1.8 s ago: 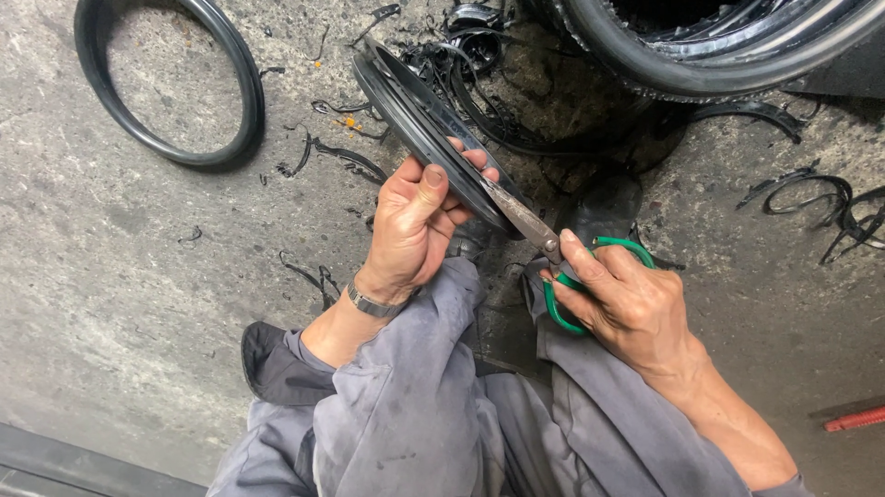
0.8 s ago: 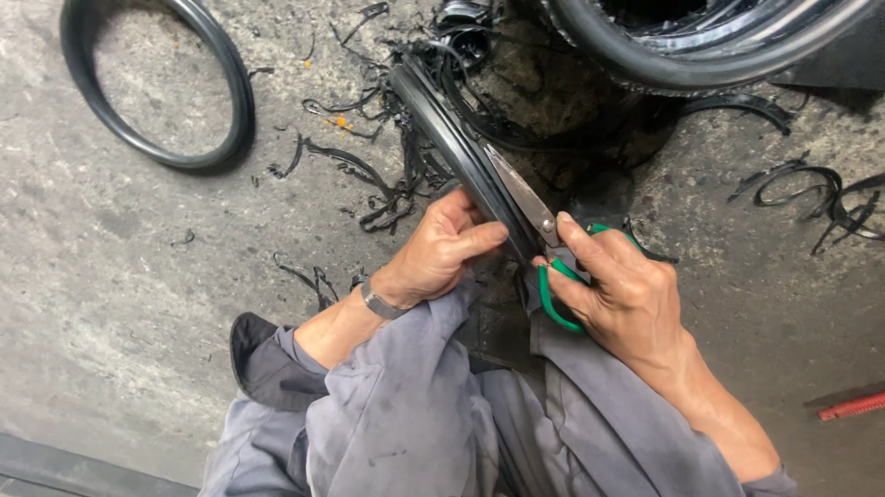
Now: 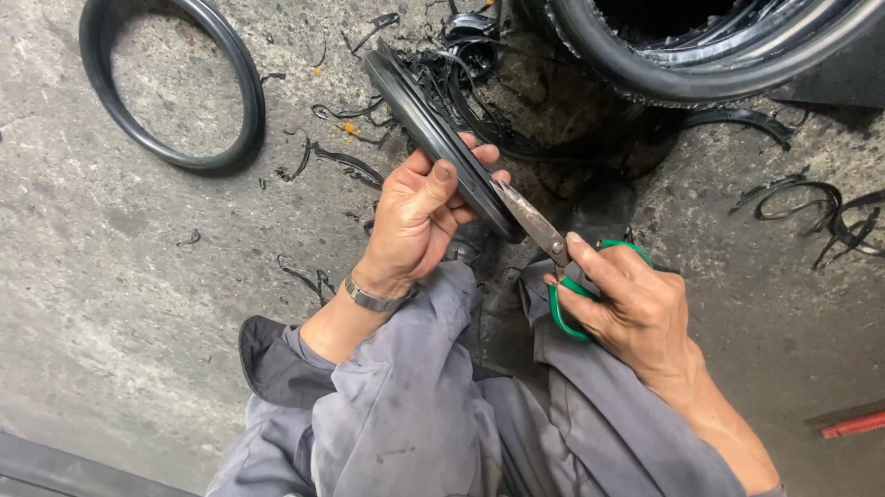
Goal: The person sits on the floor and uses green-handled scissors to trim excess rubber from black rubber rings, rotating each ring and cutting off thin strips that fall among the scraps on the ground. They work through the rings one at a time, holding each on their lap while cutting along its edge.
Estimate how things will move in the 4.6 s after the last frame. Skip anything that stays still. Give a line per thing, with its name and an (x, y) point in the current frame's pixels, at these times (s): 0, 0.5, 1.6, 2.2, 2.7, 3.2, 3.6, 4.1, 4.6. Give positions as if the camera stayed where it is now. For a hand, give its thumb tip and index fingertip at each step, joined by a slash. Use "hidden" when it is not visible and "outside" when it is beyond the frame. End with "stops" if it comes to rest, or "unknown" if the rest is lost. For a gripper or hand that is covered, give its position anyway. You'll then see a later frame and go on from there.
black rubber ring: (444, 145) (448, 147) (469, 170) (448, 144) (456, 149) (463, 158) (471, 168) (476, 170) (442, 142)
green-handled scissors: (557, 248) (552, 247) (552, 236) (567, 253) (560, 256) (556, 251) (555, 247) (613, 232) (561, 253)
left hand: (442, 164)/(467, 140) (458, 180)/(480, 156) (474, 194)/(492, 158) (434, 157)/(461, 135) (460, 177)/(484, 155) (478, 196)/(499, 173) (510, 228)/(527, 209) (451, 177)/(480, 156) (407, 140)/(442, 123)
right hand: (551, 285)/(572, 235) (547, 287)/(567, 237) (544, 278)/(559, 231) (558, 292)/(579, 244) (555, 294)/(573, 245) (551, 291)/(571, 243) (550, 290)/(567, 246) (585, 262)/(615, 217) (557, 289)/(577, 242)

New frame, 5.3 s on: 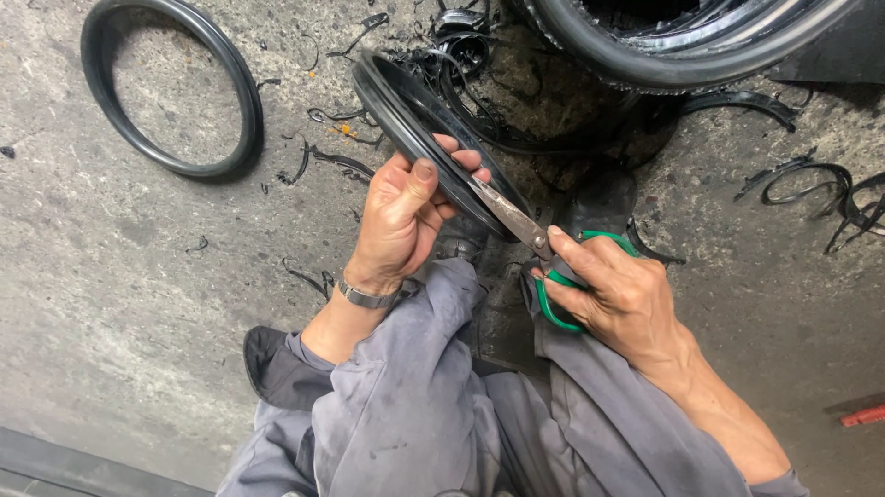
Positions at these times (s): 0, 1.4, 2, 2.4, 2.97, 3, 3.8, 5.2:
black rubber ring: (440, 145) (446, 155) (453, 163) (460, 172) (485, 200) (486, 201) (427, 131) (452, 147)
left hand: (423, 164)/(450, 143) (452, 183)/(474, 160) (473, 202)/(491, 181) (504, 236)/(521, 220) (527, 309)/(544, 275) (526, 312)/(544, 275) (407, 149)/(442, 135) (470, 190)/(495, 171)

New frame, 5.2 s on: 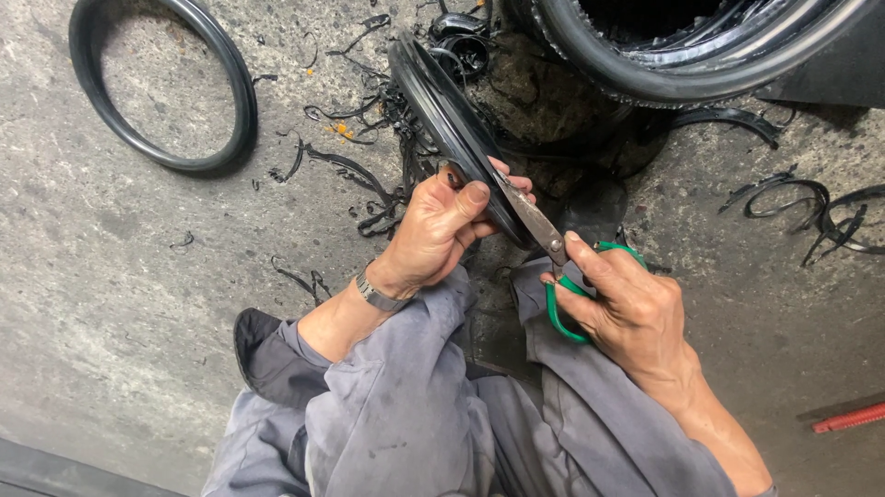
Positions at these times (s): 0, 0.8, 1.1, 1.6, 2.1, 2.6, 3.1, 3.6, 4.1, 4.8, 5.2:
black rubber ring: (460, 142) (473, 162) (437, 131) (448, 137) (456, 144) (480, 163) (470, 161) (432, 126) (429, 125) (444, 132) (450, 136)
green-handled scissors: (555, 244) (585, 228) (567, 244) (558, 245) (555, 242) (558, 233) (586, 223) (556, 241) (557, 246) (546, 244) (545, 244)
left hand: (477, 186)/(502, 169) (444, 170)/(476, 145) (415, 128)/(449, 107) (439, 145)/(481, 134) (464, 170)/(497, 156) (518, 232)/(535, 225) (437, 155)/(463, 141) (429, 141)/(457, 124) (413, 135)/(444, 117) (430, 153)/(458, 137) (443, 165)/(466, 146)
right hand: (548, 285)/(570, 236) (566, 266)/(598, 219) (557, 278)/(580, 232) (551, 282)/(574, 235) (548, 283)/(569, 234) (549, 275)/(573, 227) (567, 262)/(599, 215) (549, 278)/(572, 231) (549, 280)/(573, 233) (541, 282)/(563, 231) (542, 283)/(561, 233)

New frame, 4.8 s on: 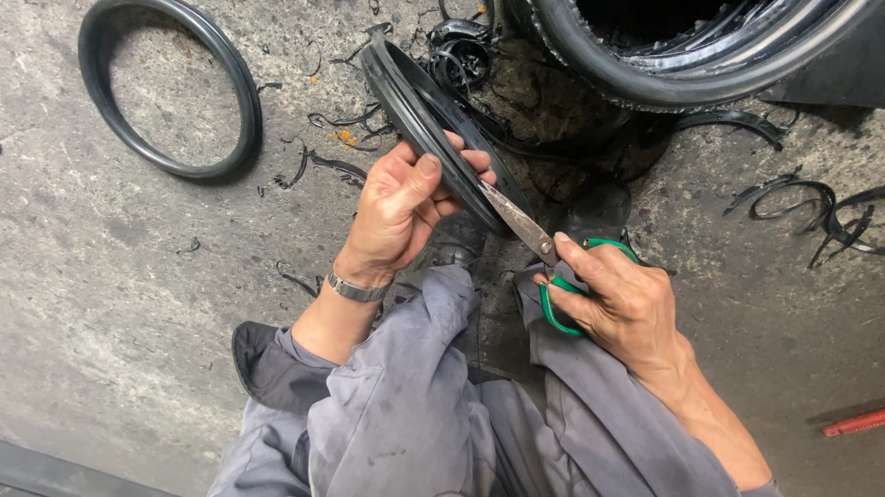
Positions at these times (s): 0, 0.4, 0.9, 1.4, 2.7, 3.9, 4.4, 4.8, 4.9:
black rubber ring: (442, 138) (448, 142) (468, 159) (464, 151) (465, 155) (445, 132) (456, 142) (466, 150) (468, 152)
green-handled scissors: (545, 248) (544, 249) (546, 238) (589, 230) (557, 252) (561, 252) (558, 250) stops
left hand: (428, 159)/(456, 143) (442, 171)/(464, 152) (502, 224)/(514, 214) (430, 145)/(462, 133) (476, 188)/(494, 165) (436, 149)/(466, 132) (461, 170)/(485, 151) (484, 197)/(503, 176) (488, 200)/(507, 181)
right hand: (541, 287)/(561, 235) (542, 288)/(559, 238) (540, 281)/(559, 232) (570, 266)/(600, 220) (553, 294)/(574, 245) (555, 290)/(574, 242) stops

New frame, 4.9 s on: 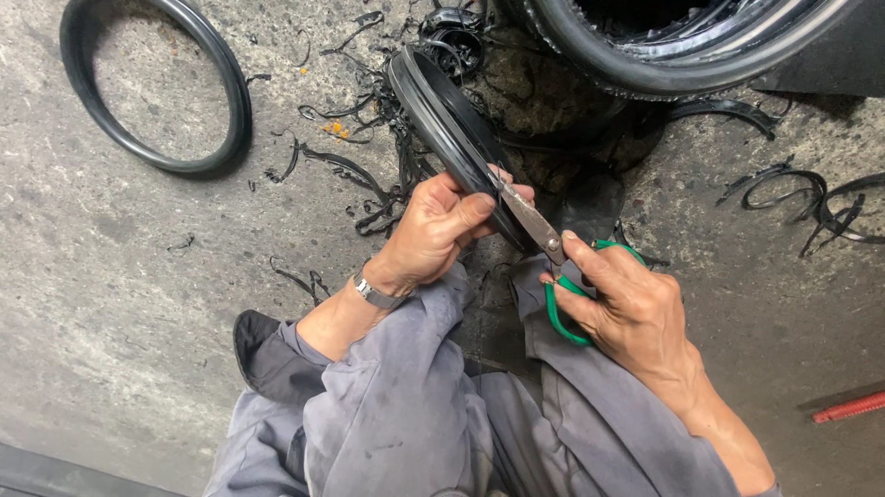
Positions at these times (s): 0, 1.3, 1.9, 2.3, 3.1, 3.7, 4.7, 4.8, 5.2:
black rubber ring: (463, 149) (443, 128) (445, 129) (433, 125) (478, 164) (492, 191) (486, 178) (504, 206) (594, 249)
green-handled scissors: (552, 243) (571, 248) (558, 244) (559, 248) (565, 234) (568, 231) (540, 238) (555, 250) (775, 218)
left hand: (485, 198)/(504, 178) (431, 162)/(465, 140) (482, 189)/(504, 168) (448, 170)/(478, 147) (525, 261)/(546, 245) (528, 303)/(538, 275) (506, 220)/(515, 208) (437, 151)/(438, 144) (398, 165)/(463, 159)
right hand: (548, 288)/(568, 236) (559, 287)/(580, 235) (556, 283)/(574, 235) (556, 284)/(572, 239) (553, 271)/(576, 224) (548, 269)/(574, 220) (516, 276)/(525, 206) (526, 293)/(532, 222) (775, 331)/(686, 241)

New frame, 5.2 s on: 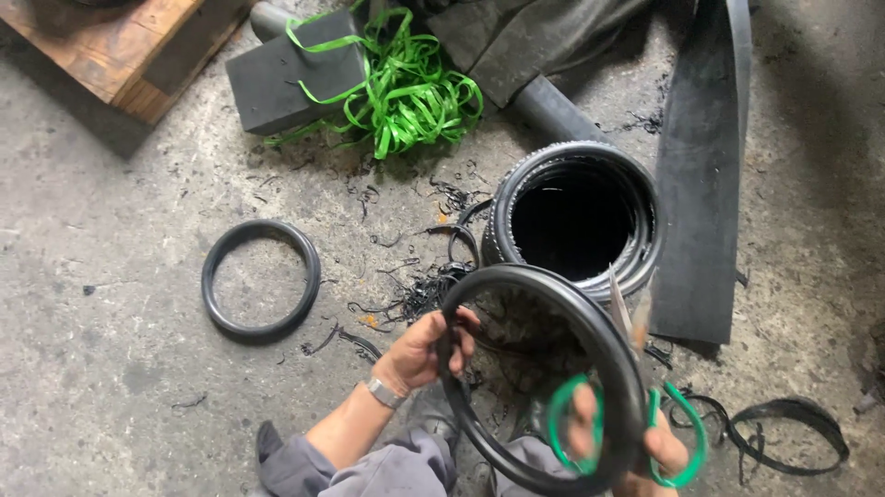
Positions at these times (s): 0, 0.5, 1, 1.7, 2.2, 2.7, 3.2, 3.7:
black rubber ring: (542, 380) (554, 395) (535, 358) (553, 409) (606, 432) (586, 392) (522, 359) (456, 329)
green-handled scissors: (632, 359) (696, 393) (665, 400) (683, 414) (712, 455) (708, 425) (633, 436) (511, 393)
left hand: (432, 315)/(467, 325) (418, 363)/(493, 378) (450, 319)/(453, 313) (420, 410)/(442, 437) (482, 320)/(516, 355) (463, 375)/(528, 389) (448, 309)/(458, 290) (448, 291)/(425, 265)
right hand: (652, 427)/(598, 384) (641, 424)/(648, 381) (616, 396)/(661, 382) (698, 469)/(630, 413) outside/(657, 475) (643, 409)/(652, 395) (593, 405)/(631, 397) (509, 409)/(501, 362)

